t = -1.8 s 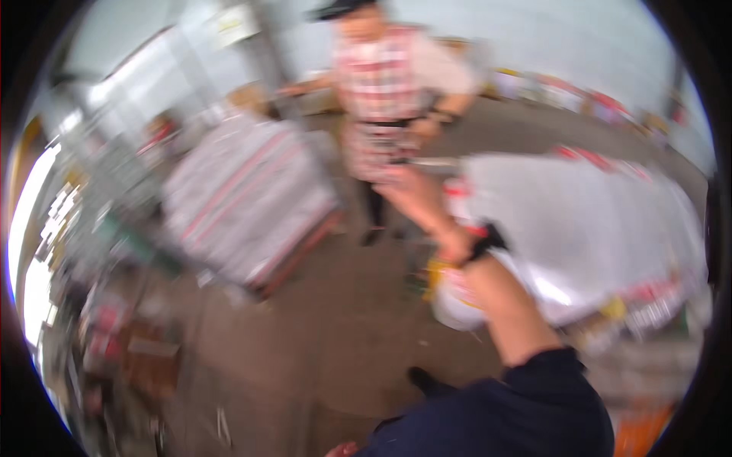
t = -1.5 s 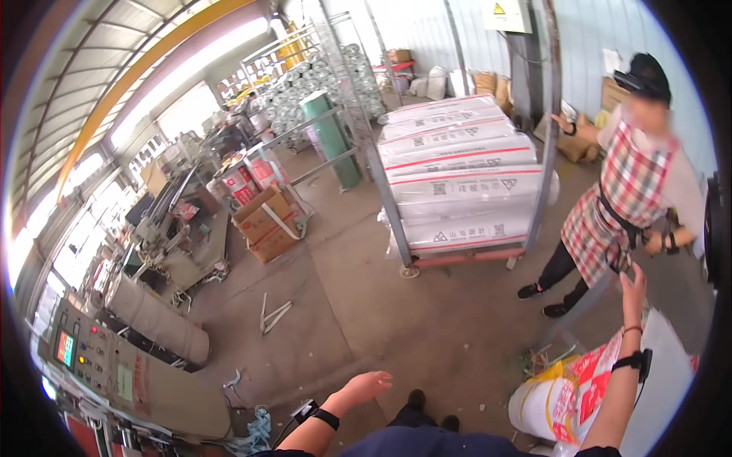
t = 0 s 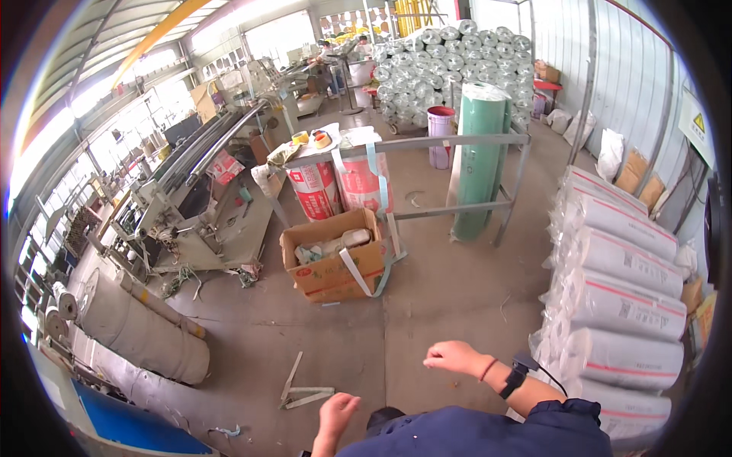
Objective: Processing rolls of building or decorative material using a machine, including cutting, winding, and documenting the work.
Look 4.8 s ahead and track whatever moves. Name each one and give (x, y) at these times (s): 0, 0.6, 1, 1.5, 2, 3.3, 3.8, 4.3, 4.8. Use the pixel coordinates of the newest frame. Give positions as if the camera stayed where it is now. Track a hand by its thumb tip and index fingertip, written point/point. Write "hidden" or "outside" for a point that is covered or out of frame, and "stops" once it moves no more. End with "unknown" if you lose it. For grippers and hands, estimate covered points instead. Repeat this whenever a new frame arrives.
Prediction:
tape roll in blue and orange dispenser: (321, 138) (321, 138) (321, 138) (321, 138) (321, 138) (321, 138) (313, 115) (362, 107) (359, 102)
white printed paper form: (359, 139) (359, 139) (355, 139) (362, 141) (358, 160) (351, 176) (345, 184) (324, 182) (325, 192)
left hand: (358, 400)/(355, 402) (344, 200)/(342, 204) (350, 142)/(351, 145) (344, 116)/(348, 119) (336, 135)/(340, 138) (336, 147)/(335, 152) (335, 154)/(332, 159) (322, 150)/(319, 157) (326, 158)/(322, 165)
right hand: (427, 363)/(431, 364) (386, 140)/(386, 146) (364, 114)/(369, 122) (361, 116)/(358, 121) (362, 111)/(362, 112) (332, 96)/(327, 93) (324, 100)/(319, 97) (366, 101)/(360, 97) (332, 106)/(328, 108)

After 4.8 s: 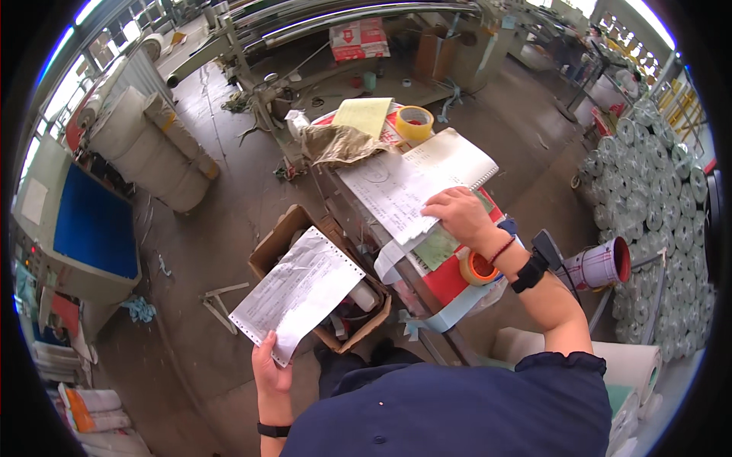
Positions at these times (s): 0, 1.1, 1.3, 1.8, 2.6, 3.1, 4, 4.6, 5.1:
white printed paper form: (297, 295) (263, 303) (246, 293) (246, 281) hidden hidden hidden hidden hidden
bunch of white paper forms with circled note: (391, 194) (278, 354) (267, 340) (264, 327) (208, 429) (206, 447) outside outside (241, 454)
left hand: (270, 333)/(270, 322) (250, 368)/(254, 354) (239, 368)/(242, 355) (260, 355)/(261, 343) (237, 437)/(242, 425) (234, 451)/(238, 438) outside/(242, 448) stops
right hand: (439, 215)/(428, 213) (318, 340)/(299, 327) (406, 251)/(393, 230) (324, 307)/(325, 299) (247, 410)/(230, 401) (247, 442)/(217, 437) (244, 437)/(240, 431) (245, 433)/(244, 420) (231, 369)/(238, 363)

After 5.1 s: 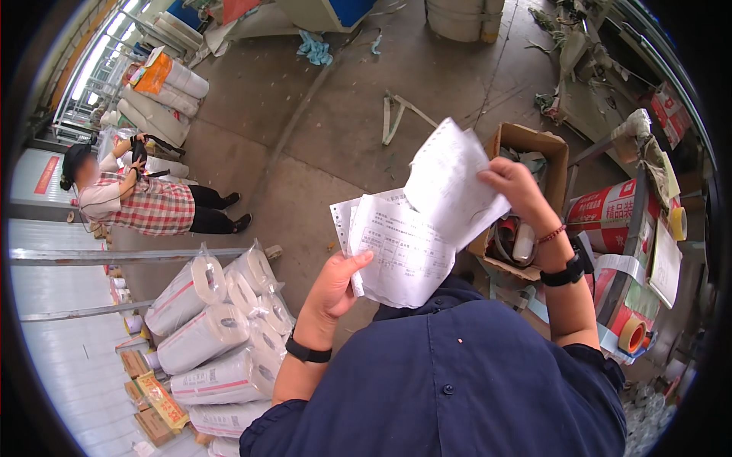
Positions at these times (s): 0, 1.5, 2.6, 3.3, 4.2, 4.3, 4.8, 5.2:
bunch of white paper forms with circled note: (398, 251) (401, 246) (258, 282) (209, 168) (165, 84) (167, 78) (156, 68) (150, 68)
white perforated order sheet: hidden hidden (260, 183) (202, 104) (165, 56) (167, 51) (151, 53) (146, 56)
left hand: (368, 254)/(379, 242) (368, 256)/(377, 242) (261, 237)/(273, 234) (201, 136)/(206, 144) (163, 76)/(167, 77) (165, 71)/(169, 71) (153, 67)/(156, 66) (146, 66)/(148, 66)
right hand: (479, 178)/(483, 180) (439, 231)/(440, 230) (290, 162)/(300, 161) (250, 98)/(258, 100) (186, 48)/(191, 47) (186, 42)/(190, 41) (161, 44)/(163, 44) (159, 36)/(158, 37)

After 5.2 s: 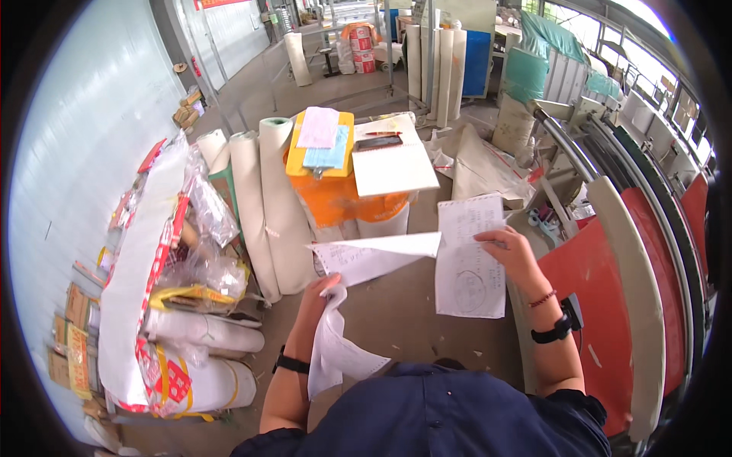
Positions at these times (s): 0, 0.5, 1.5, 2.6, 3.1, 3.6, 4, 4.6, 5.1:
bunch of white paper forms with circled note: (335, 348) (345, 207) (313, 140) (316, 174) (341, 129) (299, 146) (303, 128) (313, 136) hidden
white perforated order sheet: (372, 256) (359, 126) (353, 113) (353, 145) (343, 160) (343, 160) (327, 165) (369, 152) (369, 152)
left hand: (335, 277)/(340, 285) (338, 168)/(343, 175) (286, 139)/(290, 143) (307, 182)/(301, 181) (333, 132)/(332, 135) (289, 144)/(287, 144) (292, 127)/(291, 127) (284, 136)/(283, 137) (448, 209)/(452, 211)
right hand: (487, 246)/(481, 239) (447, 118)/(439, 114) (328, 136)/(322, 136) (373, 139)/(376, 130) (378, 137)/(380, 132) (377, 154)/(371, 148) (353, 152)/(358, 147) (404, 155)/(408, 152) (462, 228)/(465, 231)

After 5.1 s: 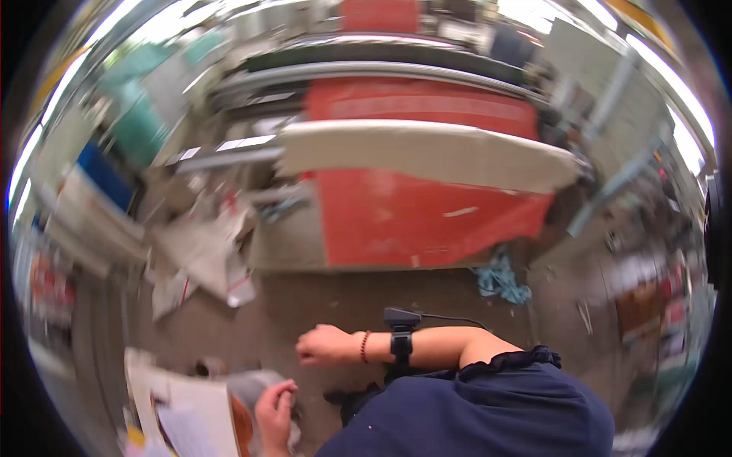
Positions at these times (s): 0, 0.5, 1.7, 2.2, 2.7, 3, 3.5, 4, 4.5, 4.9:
black-handled scissors: hidden hidden hidden hidden hidden (616, 404) (618, 318) (606, 281) (613, 227) (612, 221)
roll of beige and red sheet material: (426, 152) (426, 152) (426, 152) (426, 152) (426, 152) (426, 152) (426, 152) (426, 152) (477, 172) (485, 178)
left hand: (288, 393)/(291, 386) (458, 351)/(455, 353) outside/(547, 456) (546, 450)/(540, 449) (581, 439)/(573, 441) (616, 396)/(609, 409) (621, 324)/(618, 326) (608, 281)/(602, 283) (582, 195)/(568, 188) (588, 206)/(584, 201)
right hand: (306, 364)/(308, 357) (538, 358)/(532, 362) unknown

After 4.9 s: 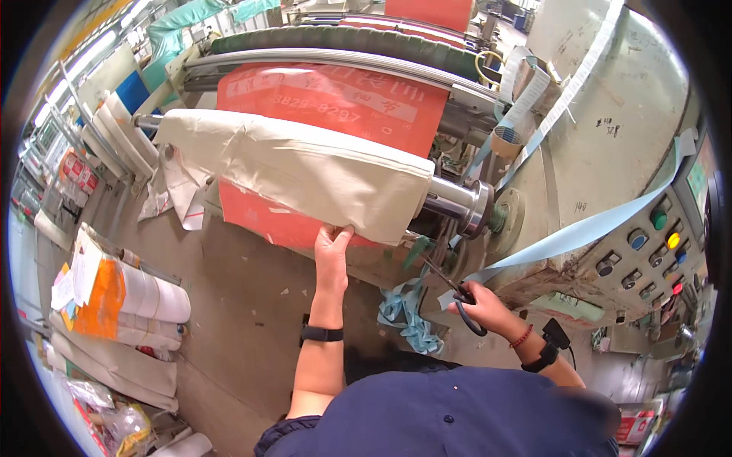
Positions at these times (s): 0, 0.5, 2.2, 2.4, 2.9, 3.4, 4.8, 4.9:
black-handled scissors: (455, 288) (417, 270) (452, 274) (438, 284) (416, 295) (389, 286) (193, 182) (187, 181)
roll of beige and red sheet material: (295, 166) (295, 168) (298, 170) (302, 180) (293, 186) (287, 187) (193, 153) (193, 153)
left hand: (350, 230)/(349, 220) (366, 234)/(368, 226) (386, 241)/(381, 262) (379, 273)/(369, 293) (379, 295)/(378, 303) (377, 301)/(376, 306) (328, 372)/(328, 370) (322, 375)/(324, 374)
right hand: (450, 308)/(462, 296) (406, 276)/(415, 264) (447, 292)/(453, 289) (433, 304)/(447, 296) (411, 317)/(433, 306) (381, 300)/(404, 296) (185, 189)/(201, 192) (181, 187)/(196, 189)

